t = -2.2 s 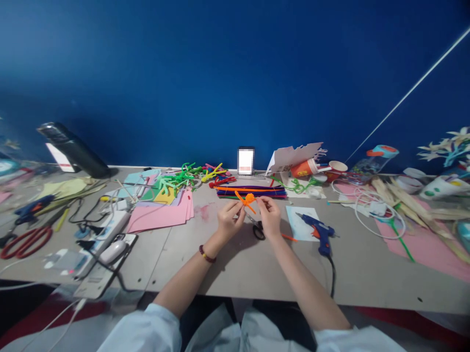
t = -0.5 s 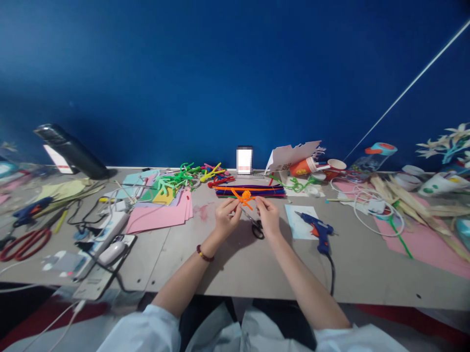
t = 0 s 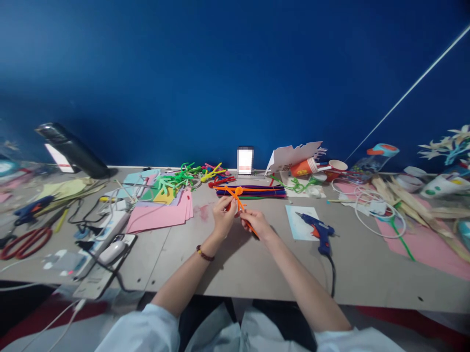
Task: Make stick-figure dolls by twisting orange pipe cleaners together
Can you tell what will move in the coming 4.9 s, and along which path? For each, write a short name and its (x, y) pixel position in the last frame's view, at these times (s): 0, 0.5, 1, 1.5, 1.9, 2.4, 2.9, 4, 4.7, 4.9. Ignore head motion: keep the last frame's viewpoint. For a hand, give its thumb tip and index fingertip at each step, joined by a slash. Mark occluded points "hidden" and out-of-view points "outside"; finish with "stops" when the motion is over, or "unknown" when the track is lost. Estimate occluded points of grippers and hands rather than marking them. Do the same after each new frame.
orange pipe cleaner doll: (236, 197) (238, 198) (241, 199) (244, 205) (245, 205) (244, 205) (245, 205) (241, 205) (246, 206) (247, 208)
left hand: (235, 200)/(238, 202) (234, 196)/(236, 201) (240, 198)/(240, 202) (242, 202)/(241, 206) (245, 205)/(244, 204) (244, 203)/(243, 205) (244, 203)/(242, 203) (242, 202)/(241, 204) (248, 206)/(244, 205) (249, 207)/(245, 207)
right hand: (239, 213)/(237, 218) (254, 203)/(250, 208) (256, 203)/(254, 208) (258, 203)/(257, 208) (257, 202)/(255, 198) (251, 203)/(248, 204) (250, 202)/(248, 199) (251, 208)/(245, 205) (250, 203)/(251, 204) (251, 201)/(256, 202)

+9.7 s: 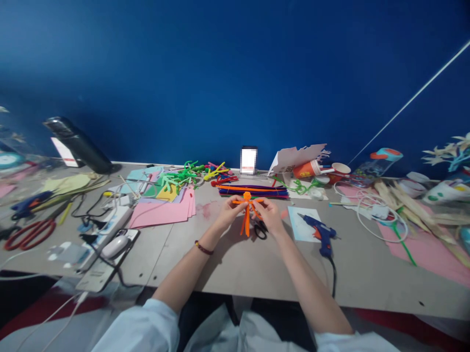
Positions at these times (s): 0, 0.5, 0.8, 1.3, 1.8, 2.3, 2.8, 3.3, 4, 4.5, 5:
right hand: (253, 202)/(253, 204) (253, 203)/(253, 201) (249, 207)/(247, 201) (251, 209)/(245, 204) (253, 204)/(251, 204) (252, 207)/(245, 205) (251, 205)/(249, 200) (253, 204)/(253, 193) (254, 201)/(253, 198) stops

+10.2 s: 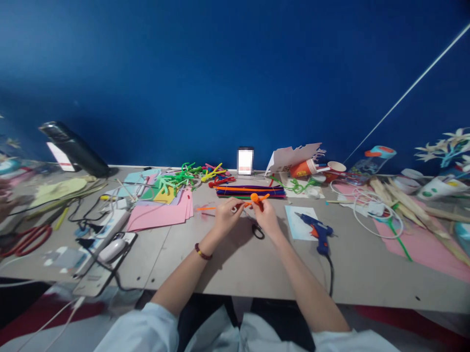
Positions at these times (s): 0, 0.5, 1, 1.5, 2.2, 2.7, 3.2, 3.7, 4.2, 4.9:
right hand: (252, 202)/(253, 202) (249, 202)/(251, 205) (256, 198)/(257, 199) (252, 200)/(253, 200) (250, 202)/(251, 204) (251, 201)/(250, 203) (247, 204)/(248, 204) (246, 205)/(246, 209) (252, 200)/(254, 203) (248, 204)/(250, 205)

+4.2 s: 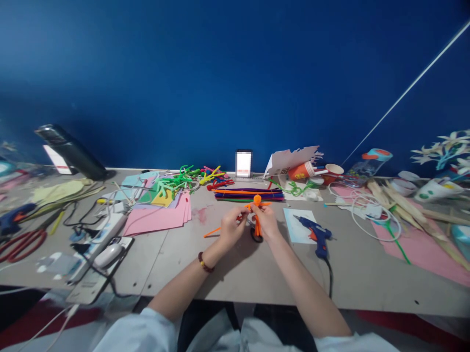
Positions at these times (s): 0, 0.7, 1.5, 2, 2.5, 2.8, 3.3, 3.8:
left hand: (247, 213)/(250, 213) (241, 205)/(241, 207) (251, 210)/(249, 215) (251, 213)/(249, 216) (241, 208)/(243, 209) (241, 208)/(243, 209) (250, 214)/(251, 213) (243, 209)/(246, 210)

